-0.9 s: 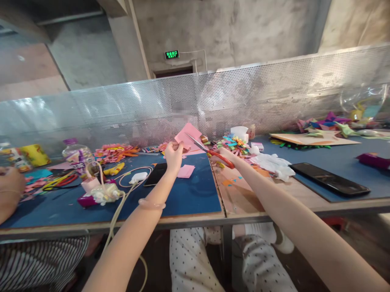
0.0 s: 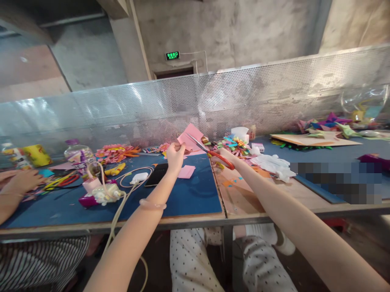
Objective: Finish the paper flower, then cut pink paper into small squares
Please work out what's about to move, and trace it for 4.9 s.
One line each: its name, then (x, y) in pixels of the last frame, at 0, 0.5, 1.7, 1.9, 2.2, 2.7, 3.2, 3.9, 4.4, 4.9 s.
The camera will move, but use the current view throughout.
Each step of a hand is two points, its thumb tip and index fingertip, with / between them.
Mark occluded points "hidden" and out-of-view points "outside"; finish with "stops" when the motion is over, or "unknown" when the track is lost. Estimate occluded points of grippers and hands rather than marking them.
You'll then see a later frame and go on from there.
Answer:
pink paper piece: (190, 137) (190, 138) (190, 138) (190, 138) (191, 137) (190, 140) (192, 140) (192, 139) (192, 142) (187, 163)
left hand: (186, 143)/(183, 145) (185, 143)/(183, 145) (184, 144)/(183, 145) (184, 144)/(183, 145) (185, 143)/(183, 145) (184, 145)/(183, 146) (187, 145)/(186, 146) (187, 145)/(186, 146) (187, 146)/(186, 146) (186, 161)/(185, 161)
right hand: (212, 160)/(214, 163) (211, 161)/(212, 163) (209, 161)/(211, 162) (209, 161)/(212, 162) (209, 161)/(211, 161) (203, 159)/(209, 163) (202, 158)/(206, 163) (206, 158)/(208, 161) (205, 157)/(207, 162) (208, 154)/(214, 161)

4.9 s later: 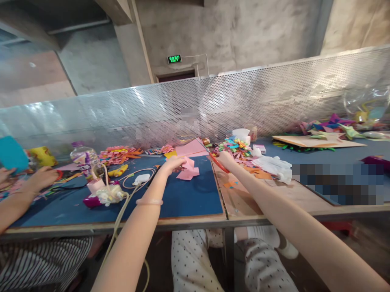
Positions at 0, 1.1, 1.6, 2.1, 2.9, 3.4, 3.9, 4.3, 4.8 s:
red and yellow scissors: (216, 161) (231, 165) stops
pink paper piece: (188, 165) (187, 171) (187, 172) (187, 171) (197, 159) stops
stack of small pink paper squares: (186, 174) (186, 174) (186, 174) (186, 174) (197, 166) (195, 166) (194, 166) (191, 160) (192, 160)
left hand: (187, 163)/(187, 162) (184, 170)/(180, 172) (189, 176)/(185, 165) (189, 176)/(186, 167) unknown
right hand: (209, 156)/(215, 162) (201, 155)/(201, 154) (188, 165)/(193, 170) (192, 170)/(193, 171) (201, 164)/(199, 151) (198, 164)/(200, 158) (203, 158)/(206, 161) stops

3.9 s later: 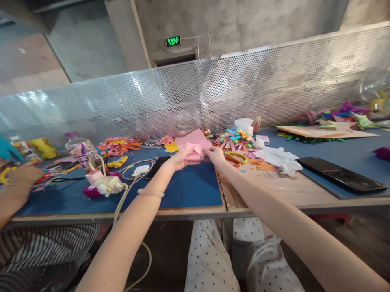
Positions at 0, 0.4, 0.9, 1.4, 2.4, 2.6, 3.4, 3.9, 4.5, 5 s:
pink paper piece: (195, 150) (198, 148) (198, 149) (198, 149) (201, 148) (205, 147) (199, 148) stops
left hand: (197, 151)/(201, 149) (197, 152)/(195, 146) (198, 150)/(199, 147) (198, 151)/(198, 146) (199, 150)/(198, 147) (198, 149)/(199, 147) (204, 156)/(207, 150) (200, 148)/(203, 148) (194, 146)/(195, 148) (194, 148)/(194, 149)
right hand: (203, 150)/(206, 153) (202, 150)/(205, 153) (204, 150)/(205, 152) (203, 150)/(206, 148) (205, 150)/(205, 145) (207, 148)/(209, 143) (200, 152)/(199, 143) (202, 148)/(205, 145) (202, 147)/(204, 148) (206, 145)/(205, 139)

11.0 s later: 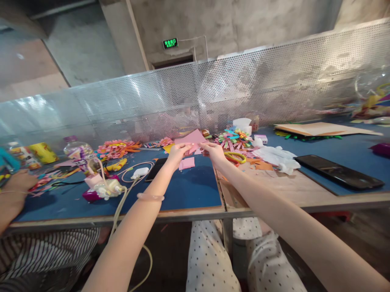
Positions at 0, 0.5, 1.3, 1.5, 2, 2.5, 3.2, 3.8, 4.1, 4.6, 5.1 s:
right hand: (200, 144)/(200, 147) (195, 148)/(195, 153) (192, 154)/(193, 157) (191, 155)/(192, 157) (191, 156)/(192, 159) (190, 156)/(193, 161) (189, 158)/(192, 161) (188, 156)/(191, 161) (188, 157)/(191, 163) (191, 152)/(191, 157) (194, 148)/(194, 156)

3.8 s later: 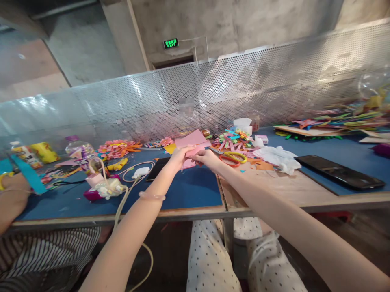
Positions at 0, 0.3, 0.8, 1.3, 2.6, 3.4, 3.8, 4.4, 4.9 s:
red and yellow scissors: (230, 157) (230, 157) (230, 157) (230, 157) (230, 157) (226, 158) (220, 145) (219, 142) (218, 139)
pink paper piece: (195, 151) (195, 151) (196, 149) (194, 148) (193, 145) (194, 145) (198, 149) (203, 152) (191, 142)
left hand: (197, 147)/(197, 150) (197, 147)/(198, 148) (196, 148)/(196, 148) (195, 148)/(196, 147) (194, 147)/(193, 145) (193, 149)/(192, 147) (197, 151)/(198, 149) (201, 155)/(203, 153) (193, 145)/(191, 144)
right hand: (189, 156)/(192, 161) (189, 157)/(192, 162) (192, 152)/(192, 156) (195, 148)/(194, 156) (198, 149)/(198, 153) (223, 158)/(226, 145) (217, 146)/(223, 150) unknown

